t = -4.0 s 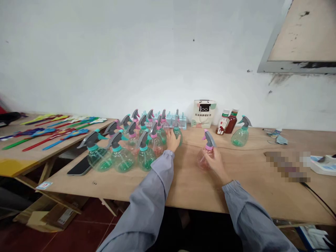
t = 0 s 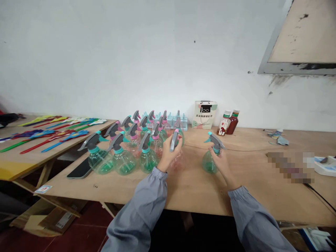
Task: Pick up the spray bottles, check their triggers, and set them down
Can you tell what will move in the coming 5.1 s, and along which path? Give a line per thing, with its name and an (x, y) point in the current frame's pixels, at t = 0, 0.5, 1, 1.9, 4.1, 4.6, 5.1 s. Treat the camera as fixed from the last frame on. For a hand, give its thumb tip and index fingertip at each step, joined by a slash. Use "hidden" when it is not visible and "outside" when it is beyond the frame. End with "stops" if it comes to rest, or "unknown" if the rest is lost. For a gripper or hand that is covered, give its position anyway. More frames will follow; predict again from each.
green spray bottle: (211, 158) (210, 159) (207, 157) (205, 160) hidden hidden (240, 136)
left hand: (183, 140)/(183, 140) (184, 145)/(178, 141) (185, 155)/(175, 143) (184, 156)/(176, 144) (185, 156)/(176, 144) stops
right hand: (210, 147)/(210, 150) (207, 150)/(206, 140) (208, 142)/(205, 136) (209, 144)/(208, 139) unknown

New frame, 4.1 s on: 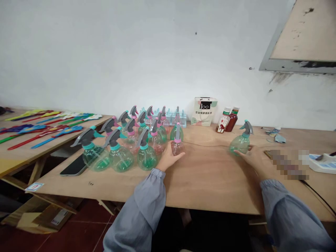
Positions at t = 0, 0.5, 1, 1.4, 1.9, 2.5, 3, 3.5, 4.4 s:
pink spray bottle: (177, 147) (177, 147) (178, 147) (181, 149) (187, 151) (204, 159) (200, 154) (202, 157) (202, 159)
green spray bottle: (177, 130) (177, 130) (177, 130) (177, 130) (177, 130) (179, 130) (182, 138) (181, 146) (181, 146)
left hand: (183, 153)/(175, 141) (184, 155)/(176, 142) (185, 156)/(176, 142) (187, 158)/(179, 143) (194, 161)/(184, 145) (189, 138)/(178, 127) (187, 146)/(178, 134) (186, 155)/(177, 140) (186, 155)/(177, 141)

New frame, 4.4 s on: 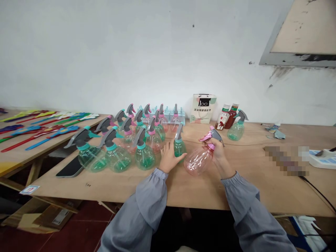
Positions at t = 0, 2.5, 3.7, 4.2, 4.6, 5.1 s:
pink spray bottle: (201, 157) (247, 138) stops
green spray bottle: (178, 146) (179, 147) (206, 156) (205, 158) (203, 159) (198, 157)
pink spray bottle: (175, 119) (175, 119) (177, 121) (185, 140) (178, 149) (176, 149)
left hand: (185, 154)/(175, 139) (185, 154)/(176, 139) (181, 123)/(175, 117) (189, 146)/(183, 140) (183, 155)/(176, 149) (181, 153)/(175, 148)
right hand: (207, 141)/(206, 138) (243, 137)/(257, 137) (203, 144)/(205, 134) (205, 141)/(202, 135) (203, 141)/(200, 135) (201, 138)/(198, 134)

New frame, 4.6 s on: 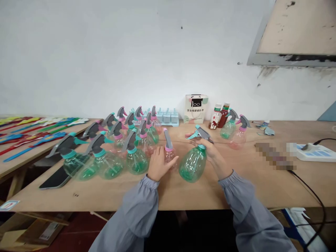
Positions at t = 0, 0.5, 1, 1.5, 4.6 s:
green spray bottle: (194, 160) (189, 159) (192, 162) (191, 159) (252, 150)
pink spray bottle: (169, 152) (167, 152) (168, 152) (167, 152) (192, 159)
left hand: (176, 156)/(169, 151) (174, 155)/(168, 150) (174, 155)/(168, 150) (174, 155)/(169, 149) (138, 158)/(139, 149)
right hand: (195, 142)/(191, 136) (192, 139)/(189, 135) (196, 142)/(193, 139) (195, 140)/(194, 136) (187, 149)/(184, 141)

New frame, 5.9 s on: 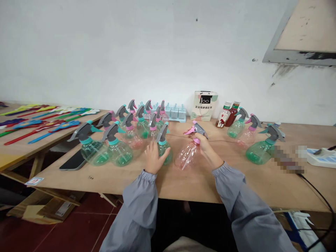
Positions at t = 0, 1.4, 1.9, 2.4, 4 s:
pink spray bottle: (188, 152) (213, 141) (215, 140) hidden (223, 124)
green spray bottle: (164, 150) (163, 151) (164, 151) (164, 151) (192, 155)
left hand: (168, 148)/(160, 141) (167, 148)/(159, 141) (167, 148)/(159, 141) (167, 149)/(159, 140) (162, 138)/(156, 129)
right hand: (192, 136)/(192, 134) (212, 124)/(212, 125) (210, 141)/(222, 134) unknown

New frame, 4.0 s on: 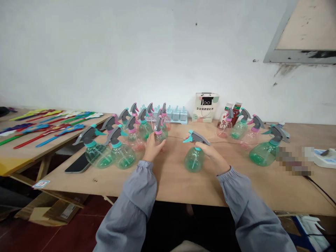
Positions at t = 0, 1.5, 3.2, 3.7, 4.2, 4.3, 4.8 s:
green spray bottle: (194, 157) (191, 161) hidden hidden (232, 136) stops
pink spray bottle: (159, 138) (165, 144) (166, 143) (167, 143) (169, 143) (174, 145) (195, 155)
left hand: (164, 140)/(158, 132) (171, 146)/(164, 137) (171, 146)/(164, 138) (171, 146)/(164, 137) (175, 148)/(167, 137) (179, 152)/(172, 138) (183, 144)/(170, 129)
right hand: (192, 144)/(186, 138) (196, 143)/(193, 138) unknown

